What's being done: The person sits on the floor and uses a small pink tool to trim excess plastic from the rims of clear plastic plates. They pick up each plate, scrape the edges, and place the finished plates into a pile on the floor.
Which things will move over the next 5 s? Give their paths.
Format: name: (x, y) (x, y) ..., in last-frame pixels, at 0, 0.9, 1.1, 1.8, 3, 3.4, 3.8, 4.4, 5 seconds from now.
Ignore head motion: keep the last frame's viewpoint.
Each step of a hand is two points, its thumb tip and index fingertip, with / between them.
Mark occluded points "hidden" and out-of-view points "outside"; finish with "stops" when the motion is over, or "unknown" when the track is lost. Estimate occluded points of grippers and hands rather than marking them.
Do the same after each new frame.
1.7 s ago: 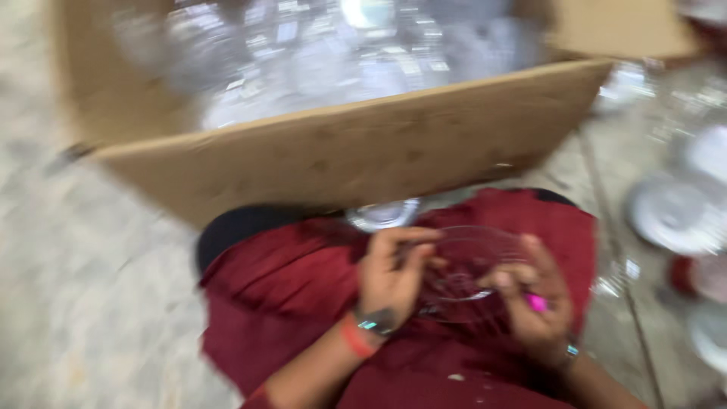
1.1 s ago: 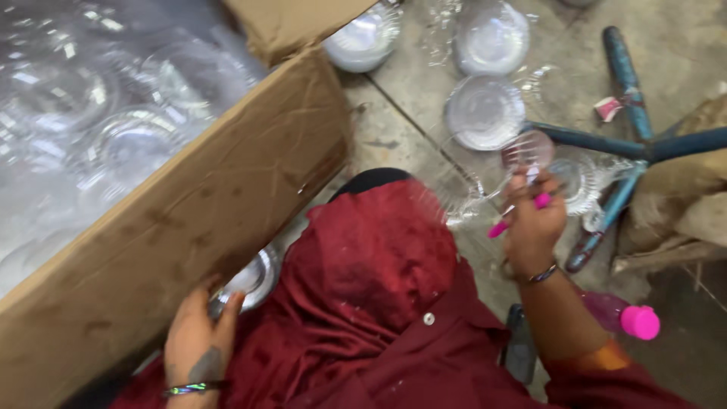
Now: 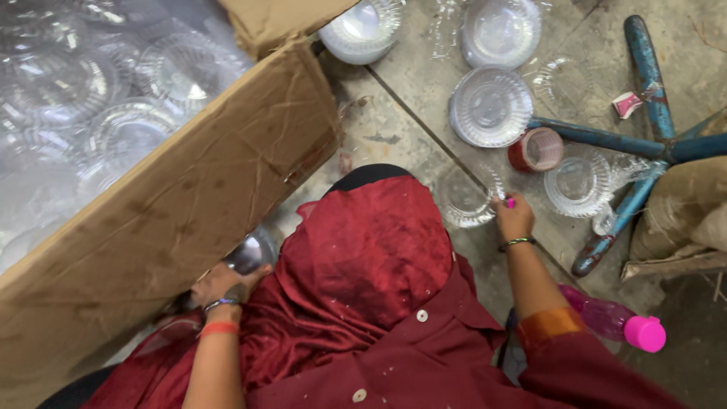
clear plastic plate: (468, 194) (441, 216) (445, 212) (469, 207) (464, 204) (465, 200) (460, 227) stops
clear plastic plate: hidden hidden hidden hidden hidden hidden (260, 297) outside outside
small pink knife: (510, 204) (473, 218) (480, 218) (528, 209) (513, 211) (509, 201) (414, 235) (286, 317) (252, 355)
left hand: (272, 266)/(223, 267) (244, 282)/(194, 274) (247, 271)/(194, 267) (240, 262)/(194, 285) (242, 242)/(205, 227) (237, 252)/(224, 248) (260, 311)/(266, 300) (183, 342)/(192, 318) outside/(49, 355)
right hand: (491, 196)/(506, 192) (464, 214)/(480, 205) (471, 213)/(486, 207) (521, 194)/(522, 192) (508, 192)/(508, 190) (498, 190)/(508, 178) (392, 219)/(382, 209) (258, 310)/(231, 295) (215, 328)/(205, 290)

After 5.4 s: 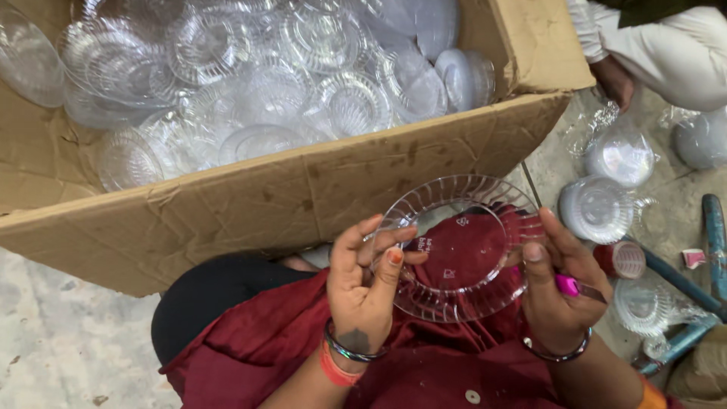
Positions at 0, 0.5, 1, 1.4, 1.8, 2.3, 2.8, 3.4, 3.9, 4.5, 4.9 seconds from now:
clear plastic plate: (458, 248) (433, 296) (394, 244) (631, 234) (548, 296) (623, 320) stops
clear plastic plate: hidden hidden hidden hidden hidden hidden (392, 241) (421, 376) (374, 356) (456, 377) (422, 358)
small pink knife: (568, 285) (528, 314) (496, 330) (628, 308) (585, 334) (522, 275) (500, 277) (485, 337) (381, 300) (436, 321) (399, 312)
black smartphone: outside outside outside outside outside outside outside outside outside outside (514, 341)
left hand: (394, 255)/(378, 221) (379, 255)/(388, 234) (322, 239)/(312, 212) (356, 255)/(351, 243) (347, 241)/(321, 225) (341, 237)/(336, 240) (353, 249)/(333, 252) (395, 326)/(391, 310) (376, 307)/(381, 312) (437, 326)/(441, 329) (401, 316)/(406, 317)
right hand: (530, 248)/(545, 217) (487, 282)/(490, 245) (457, 308)/(483, 250) (631, 273)/(635, 267) (569, 317)/(584, 321) (518, 266)/(511, 245) (483, 267)/(474, 244) (474, 333)/(461, 299) (532, 400)/(504, 371) outside (576, 355)/(547, 346)

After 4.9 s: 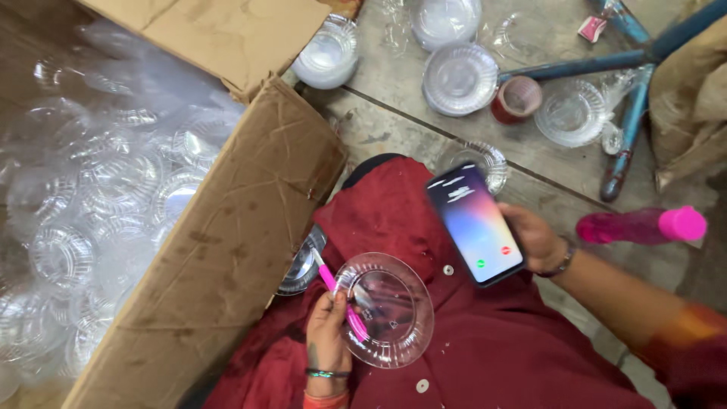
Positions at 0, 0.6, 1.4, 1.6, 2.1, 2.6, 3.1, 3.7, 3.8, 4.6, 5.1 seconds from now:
clear plastic plate: (382, 310) (372, 311) (367, 306) (373, 304) (373, 297) (403, 247) (413, 272) (361, 243) (366, 261) (356, 294) (315, 307)
small pink knife: (337, 293) (331, 303) (326, 301) (330, 297) (322, 287) (345, 215) (363, 224) (397, 198) (393, 197) (386, 214) (381, 227)
black smartphone: (475, 224) (442, 232) (449, 231) (454, 230) hidden hidden hidden hidden hidden hidden hidden
left hand: (340, 295)/(347, 292) (330, 300)/(336, 298) (324, 299)/(332, 296) (330, 297)/(336, 293) (334, 289)/(339, 289) (368, 225)/(366, 234) (385, 249)/(378, 251) (320, 275)/(301, 258) (322, 273)/(295, 262) (291, 289)/(287, 273) (257, 296)/(252, 273)
right hand: (499, 206)/(474, 217) (464, 267)/(454, 203) (487, 219)/(478, 226) (490, 226)/(477, 226) outside outside (379, 204)/(362, 221) (385, 204)/(375, 197) (379, 214)/(373, 206) unknown

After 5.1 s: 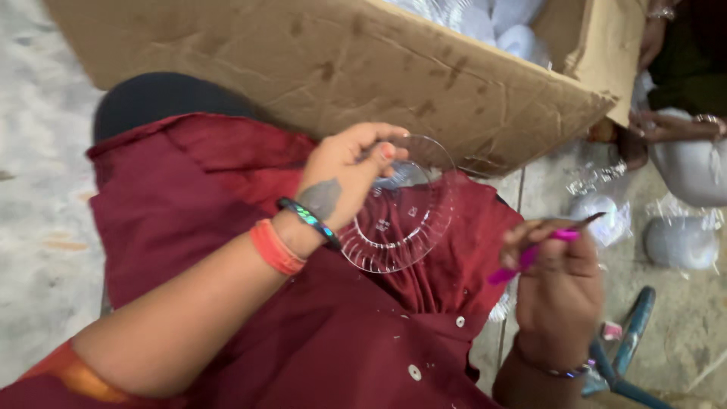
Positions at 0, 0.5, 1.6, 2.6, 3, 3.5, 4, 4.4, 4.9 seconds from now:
clear plastic plate: (394, 204) (434, 226) (437, 234) (409, 306) (421, 316) (420, 316) (417, 315) (416, 311) (412, 312)
small pink knife: (540, 250) (508, 255) (514, 224) (499, 288) (480, 264) (488, 278) (482, 284) stops
left hand: (393, 143)/(406, 129) (436, 203)/(447, 181) (434, 182)/(458, 162) (452, 237)/(453, 221) (460, 256)/(458, 260) (457, 263)/(459, 268) (456, 267)/(456, 272) (455, 262)/(456, 265) (451, 260)/(451, 264)
right hand: (548, 243)/(531, 237) (476, 246)/(475, 224) (522, 227)/(504, 221) (480, 273)/(477, 239) (489, 263)/(474, 269) (497, 286)/(489, 291) (493, 290)/(479, 292) stops

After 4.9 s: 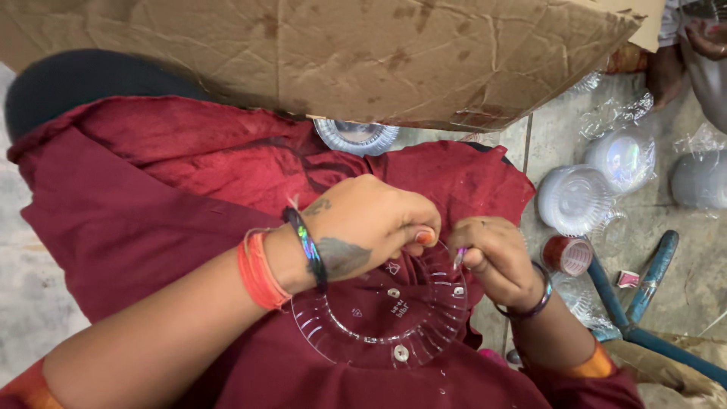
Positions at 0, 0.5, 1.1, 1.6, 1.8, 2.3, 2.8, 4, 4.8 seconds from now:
clear plastic plate: (379, 298) (361, 305) (361, 308) (353, 307) (362, 312) (350, 308) (350, 308) (407, 189) (389, 151)
small pink knife: (460, 254) (460, 310) (463, 275) (450, 317) (450, 277) (448, 309) (447, 307) (485, 263) (432, 255)
left hand: (422, 236)/(423, 241) (407, 237)/(406, 242) (394, 238)/(402, 243) (390, 234)/(398, 243) (402, 245)/(403, 249) (389, 237)/(394, 247) (385, 239)/(392, 243) (381, 148)/(387, 104) (354, 117)/(345, 68)
right hand: (470, 261)/(463, 258) (464, 304)/(461, 299) (462, 285)/(454, 284) (453, 315)/(449, 310) (456, 282)/(446, 279) (451, 308)/(451, 301) (442, 312)/(441, 303) (458, 242)/(494, 193) (448, 251)/(436, 241)

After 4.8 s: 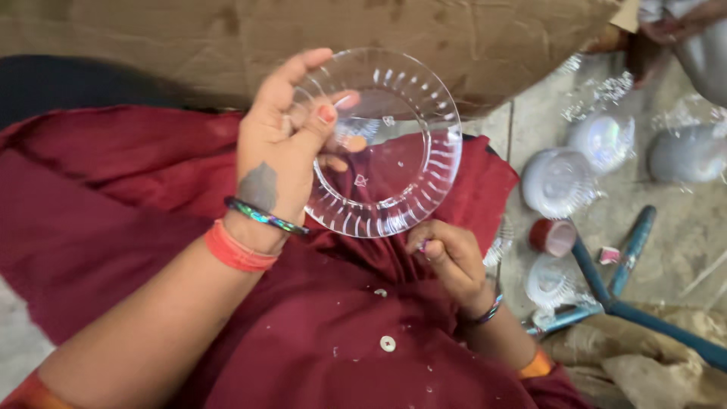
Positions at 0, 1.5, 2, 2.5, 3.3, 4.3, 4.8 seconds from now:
clear plastic plate: (375, 142) (494, 227) (508, 228) stops
clear plastic plate: hidden hidden (344, 180) (416, 194) (389, 76) (390, 81) (398, 110)
small pink knife: (423, 245) (520, 251) (556, 244) (528, 225) (479, 115) (472, 136) (481, 151)
left hand: (336, 108)/(324, 56) (301, 125)/(303, 116) (306, 186)/(312, 179) (426, 157)/(458, 125) (342, 27)/outside (344, 41)/outside (350, 75)/(341, 28)
right hand: (438, 240)/(426, 230) (509, 234)/(521, 236) (544, 223)/(557, 214) (495, 188)/(518, 159) (489, 112)/(488, 110) (417, 173)/(476, 132) (442, 187)/(465, 148)

